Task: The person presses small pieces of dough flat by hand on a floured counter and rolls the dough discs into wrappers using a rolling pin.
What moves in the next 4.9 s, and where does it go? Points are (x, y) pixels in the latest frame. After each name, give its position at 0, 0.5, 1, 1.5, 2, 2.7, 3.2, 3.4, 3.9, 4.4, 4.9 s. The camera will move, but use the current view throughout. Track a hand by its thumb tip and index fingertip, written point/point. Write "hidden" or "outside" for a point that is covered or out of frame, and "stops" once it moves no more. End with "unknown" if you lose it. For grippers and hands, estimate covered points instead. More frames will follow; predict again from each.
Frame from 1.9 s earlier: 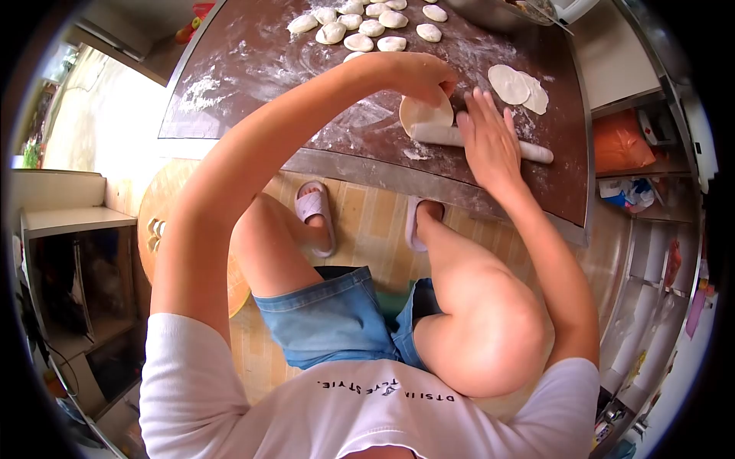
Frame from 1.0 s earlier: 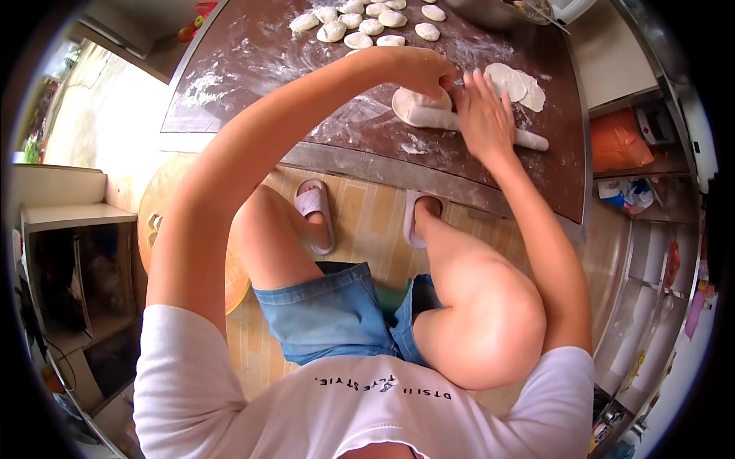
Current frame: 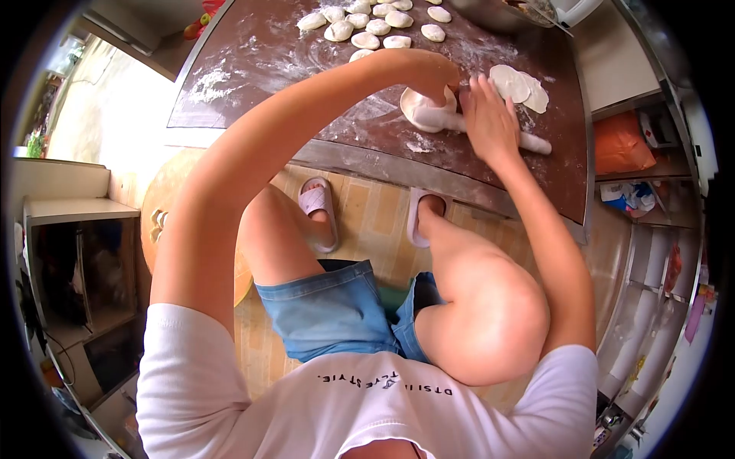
rolling pin: (482, 129) (482, 143) (482, 148) (485, 158) (487, 141) (470, 133) (470, 133) (465, 132) (477, 133) (478, 134) (500, 147)
round dough wrapper: (427, 108) (429, 107) (428, 105) (444, 103) (515, 70) stops
dough disc: hidden hidden hidden hidden hidden hidden hidden (301, 88) (315, 81) (302, 62) (432, 107)
left hand: (433, 98)/(449, 93) (438, 97)/(444, 91) (435, 92)/(440, 88) (458, 92)/(457, 86) (432, 26)/(434, 21) (223, 72)/(210, 56) (327, 89)/(306, 51) (309, 59)/(284, 26) (318, 74)/(314, 66) (296, 66)/(292, 64) (435, 103)/(431, 91)
right hand: (463, 96)/(477, 80) (464, 121)/(478, 101) (461, 135)/(475, 113) (485, 172)/(490, 141) (486, 154)/(486, 130) outside (462, 84)/(453, 69) (480, 142)/(475, 112) (477, 144)/(471, 118) (478, 144)/(473, 119) (497, 161)/(491, 133)

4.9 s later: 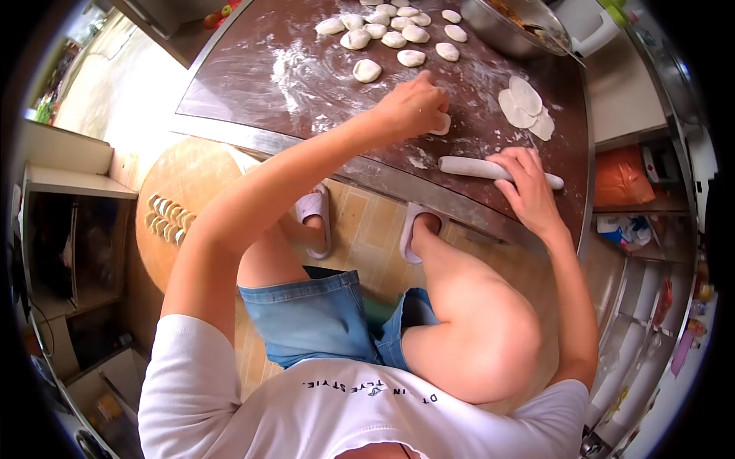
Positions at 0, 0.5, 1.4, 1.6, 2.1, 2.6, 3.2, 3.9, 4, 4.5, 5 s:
rolling pin: (502, 171) (496, 159) (495, 158) (494, 150) (492, 161) (491, 170) (492, 143) (491, 164) (491, 175) stops
dough disc: (439, 124) (438, 130) (445, 133) (437, 128) (441, 125) (437, 131) (433, 123) (438, 118) (416, 115) (321, 83) (422, 136)
left hand: (443, 121)/(440, 108) (447, 121)/(445, 115) (449, 119)/(451, 114) (448, 116)/(448, 112) (446, 116)/(445, 110) (444, 116)/(443, 111) (450, 117)/(449, 110) (443, 114)/(450, 104) (413, 106)/(420, 92) (317, 73)/(315, 63) (430, 121)/(424, 116)
right hand: (498, 184)/(494, 156) (468, 131)/(481, 110) (469, 126)/(482, 107) (468, 113)/(482, 95) (465, 138)/(480, 115) (465, 156)/(478, 133) (464, 97)/(479, 84) (455, 152)/(477, 122) (456, 179)/(479, 140) unknown

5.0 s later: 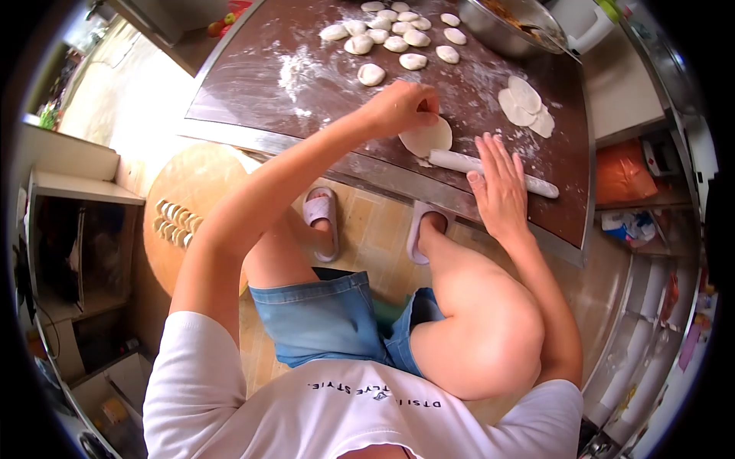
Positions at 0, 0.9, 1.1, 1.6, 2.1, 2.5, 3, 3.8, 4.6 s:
rolling pin: (495, 172) (496, 135) (492, 165) (491, 167) (492, 158) (490, 164) (489, 166) (491, 134) (491, 149)
dough disc: (426, 135) (440, 114) (445, 126) (442, 124) (436, 121) (436, 123) (433, 124) (437, 110) (437, 120)
left hand: (433, 121)/(428, 116) (455, 114)/(457, 105) (454, 115)/(458, 110) (448, 111)/(449, 108) (446, 110)/(452, 104) (447, 112)/(451, 106) (447, 115)/(451, 108) (445, 107)/(450, 102) (447, 109)/(454, 101)
right hand: (471, 173)/(482, 140) (479, 88)/(495, 79) (473, 151)/(487, 131) (474, 153)/(488, 132) (471, 132)/(486, 115) (467, 151)/(484, 130) (465, 149)/(481, 127) (472, 88)/(489, 80) (466, 117)/(484, 99)

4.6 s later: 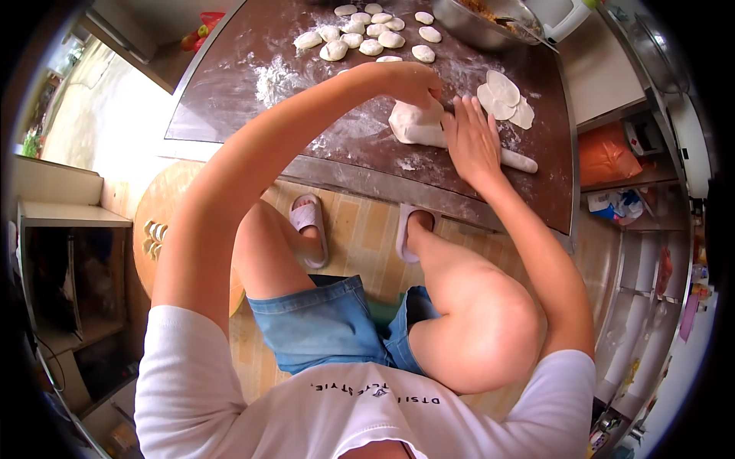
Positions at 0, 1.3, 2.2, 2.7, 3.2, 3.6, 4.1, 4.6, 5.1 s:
rolling pin: (472, 146) (471, 149) (473, 165) (468, 163) (487, 168) (479, 129) (482, 150) (484, 163) (481, 143)
dough disc: (417, 120) (416, 118) (505, 90) stops
dough disc: (423, 53) (423, 53) (427, 65) (271, 82) (424, 131) (428, 123) (430, 132) (433, 129) (426, 128)
left hand: (426, 109)/(433, 101) (422, 102)/(425, 94) (419, 68)/(419, 56) (269, 99)/(282, 77) (426, 132)/(425, 114) (435, 116)/(429, 109) (434, 120)/(434, 116) (431, 121)/(436, 117) (428, 114)/(428, 112)
right hand: (446, 116)/(462, 96) (440, 122)/(457, 102) (467, 178)/(473, 156) (464, 178)/(468, 153) (482, 178)/(480, 153) (448, 86)/(461, 68) (452, 124)/(466, 102) (458, 149)/(471, 123) (454, 108)/(469, 91)

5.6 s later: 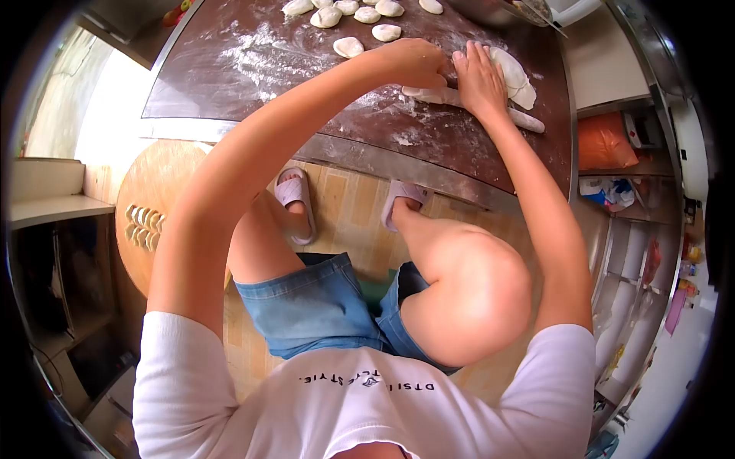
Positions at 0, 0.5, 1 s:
rolling pin: (478, 106) (478, 110) (476, 125)
left hand: (434, 84)/(432, 79) (435, 89)/(431, 84) (416, 89)/(418, 82)
right hand: (454, 57)/(470, 45) (453, 74)/(466, 59) (449, 102)/(462, 79)

